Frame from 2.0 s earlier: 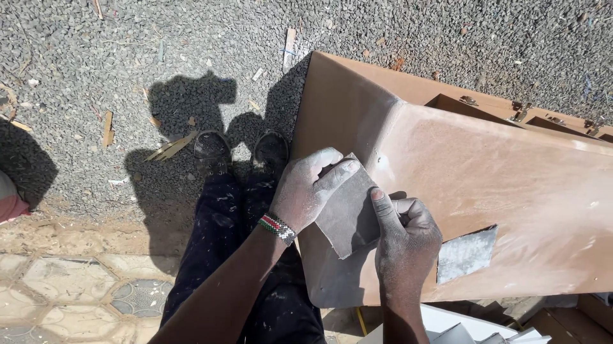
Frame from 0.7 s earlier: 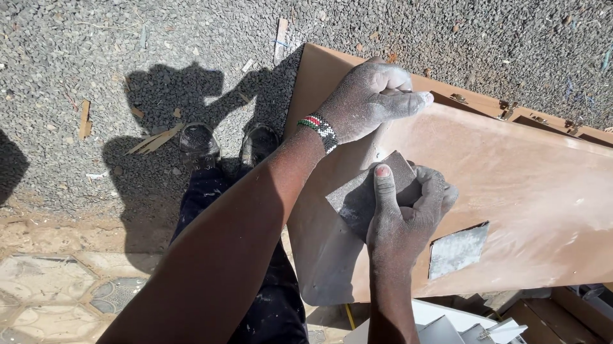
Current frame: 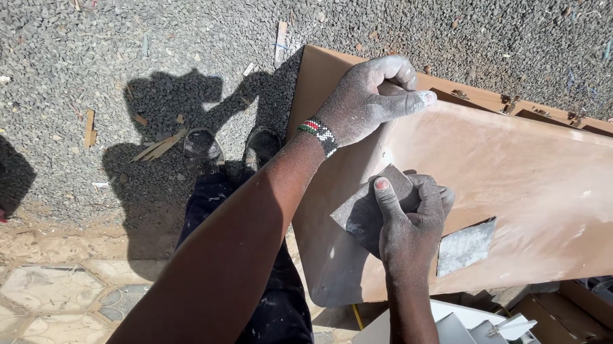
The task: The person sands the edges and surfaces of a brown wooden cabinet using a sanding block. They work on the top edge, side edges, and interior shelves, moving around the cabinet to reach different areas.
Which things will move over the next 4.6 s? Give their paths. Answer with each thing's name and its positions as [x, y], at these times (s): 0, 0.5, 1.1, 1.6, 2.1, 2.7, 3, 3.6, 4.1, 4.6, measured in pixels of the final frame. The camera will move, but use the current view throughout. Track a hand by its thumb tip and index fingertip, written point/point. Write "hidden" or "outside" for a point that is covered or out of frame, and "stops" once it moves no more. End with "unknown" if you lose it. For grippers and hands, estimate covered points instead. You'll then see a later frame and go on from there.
dark grey sandpaper sheet: [374, 210] [428, 145] [371, 198] [434, 143] [517, 103] [409, 215] [450, 146] [429, 92] [500, 91] [484, 75]
left hand: [431, 96]/[407, 94] [422, 98]/[409, 93] [417, 48]/[420, 72] [417, 86]/[397, 97] [394, 129]/[396, 86] [426, 104]/[379, 102] [413, 85]/[416, 96] [395, 61]/[381, 87] [394, 72]/[397, 69] [452, 62]/[447, 46]
right hand: [384, 175]/[396, 180] [422, 124]/[449, 128] [365, 175]/[416, 168] [417, 136]/[492, 124] [545, 81]/[591, 86] [391, 225]/[398, 194] [421, 175]/[397, 147] [398, 149]/[356, 133] [501, 118]/[476, 77] [485, 85]/[503, 73]

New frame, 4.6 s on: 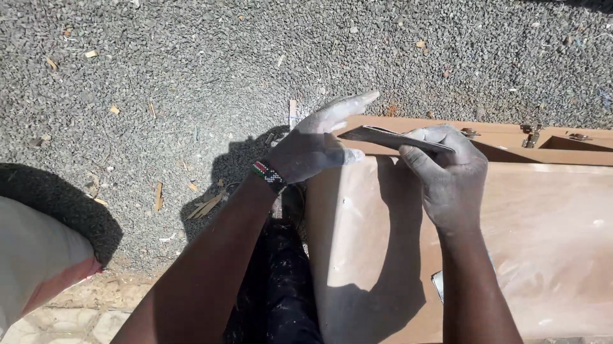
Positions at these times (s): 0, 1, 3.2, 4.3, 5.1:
dark grey sandpaper sheet: [395, 140] [329, 149] [329, 147] [337, 139] [348, 163]
left hand: [359, 137]/[367, 122] [327, 153]/[337, 159] [320, 150]/[327, 146] [312, 144]/[321, 147] [297, 145]/[315, 145]
right hand: [397, 146]/[409, 136] [433, 114]/[438, 110] [320, 145]/[349, 154] [323, 131]/[336, 141] [335, 150]/[343, 161]

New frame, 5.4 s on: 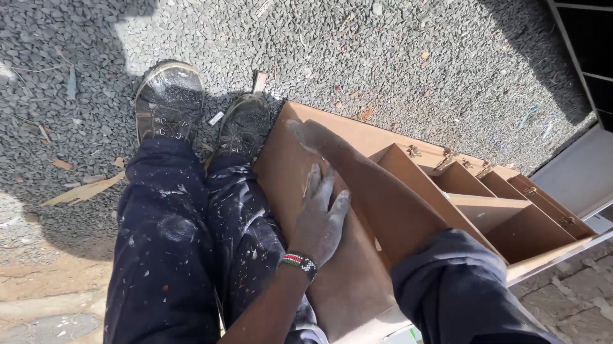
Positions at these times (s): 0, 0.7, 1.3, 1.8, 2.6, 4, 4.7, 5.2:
dark grey sandpaper sheet: [364, 250] [399, 279] [341, 194] [315, 142] [308, 144] [303, 189] [358, 244] [343, 218]
left hand: [336, 192]/[324, 166] [310, 235]/[319, 221] [288, 170]/[286, 155] [294, 163]/[293, 154] [270, 174]/[282, 161] [223, 136]/[237, 129] [239, 128]/[252, 124] [263, 128]/[268, 121]
right hand: [290, 128]/[292, 125] [345, 287]/[352, 226] [298, 173]/[326, 153] [282, 122]/[305, 127] [292, 130]/[297, 145] [288, 207]/[275, 160] [282, 132]/[299, 126] [317, 211]/[318, 201]

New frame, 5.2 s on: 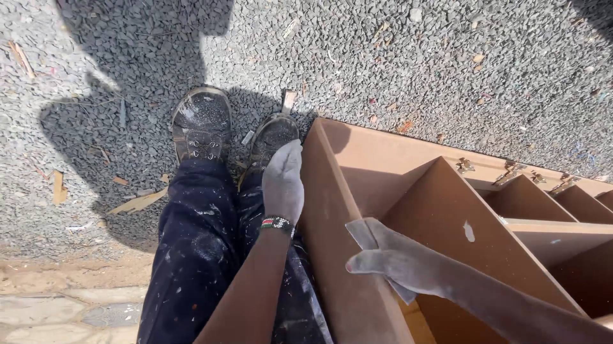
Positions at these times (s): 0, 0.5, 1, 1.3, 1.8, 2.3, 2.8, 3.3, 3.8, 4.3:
dark grey sandpaper sheet: [379, 256] [415, 226] [397, 296] [319, 180] [324, 175] [335, 237] [353, 305] outside [556, 310] outside
left hand: [296, 158]/[302, 149] [404, 309]/[412, 301] [334, 170]/[334, 153] [290, 153]/[299, 151] [284, 156]/[302, 157] [273, 160]/[299, 159] [264, 144]/[293, 143] [439, 232]/[421, 218] [534, 280]/[501, 265] [540, 327]/outside
right hand: [349, 248]/[352, 233] [431, 238]/[400, 217] [425, 317]/[394, 258] [306, 190]/[311, 156] [311, 184]/[318, 155] [324, 252]/[321, 219] outside/[328, 255] outside/[399, 315] [509, 322]/[533, 303] outside/[541, 343]

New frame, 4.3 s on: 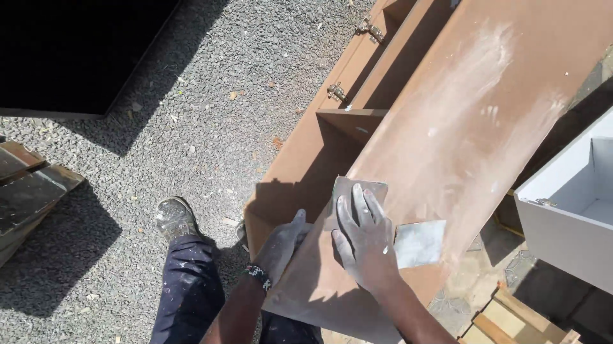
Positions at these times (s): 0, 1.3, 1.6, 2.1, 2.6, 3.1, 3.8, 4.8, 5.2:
dark grey sandpaper sheet: [358, 201] [449, 28] outside outside [406, 79] [388, 40] [341, 114] [340, 125] [335, 128]
left hand: [301, 213]/[316, 243] [420, 64]/[399, 49] outside outside [365, 8]/[357, 32] [373, 37]/[369, 43] [328, 137]/[339, 116] [337, 146]/[337, 118] [332, 142]/[330, 121]
right hand: [341, 232]/[343, 198] [438, 17]/[494, 12] outside outside [396, 64]/[445, 86] [401, 18]/[425, 23] [317, 171]/[315, 167] [345, 103]/[333, 106] [330, 103]/[322, 115]

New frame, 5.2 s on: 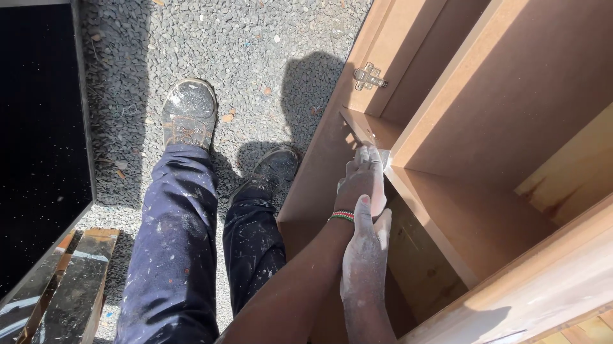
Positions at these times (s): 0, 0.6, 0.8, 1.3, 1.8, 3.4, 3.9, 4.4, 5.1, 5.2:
dark grey sandpaper sheet: [379, 161] [383, 164] [387, 169] [386, 169] [383, 158] [370, 159] [371, 183] [383, 168] [393, 113] [384, 103]
left hand: [375, 188]/[371, 147] [376, 186]/[379, 149] [375, 193]/[382, 154] [372, 192]/[382, 153] [374, 177]/[383, 146] [362, 188]/[385, 145] [370, 199]/[389, 162] [365, 192]/[392, 152] [380, 108]/[371, 115] [379, 101]/[376, 104]
right hand: [369, 200]/[358, 215] [360, 198]/[382, 210] [365, 207]/[358, 214] [360, 212]/[350, 219] [358, 227]/[342, 227] [363, 234]/[353, 250] [361, 238]/[341, 229] [359, 247]/[355, 229] [342, 256]/[351, 236] [338, 257]/[347, 236]

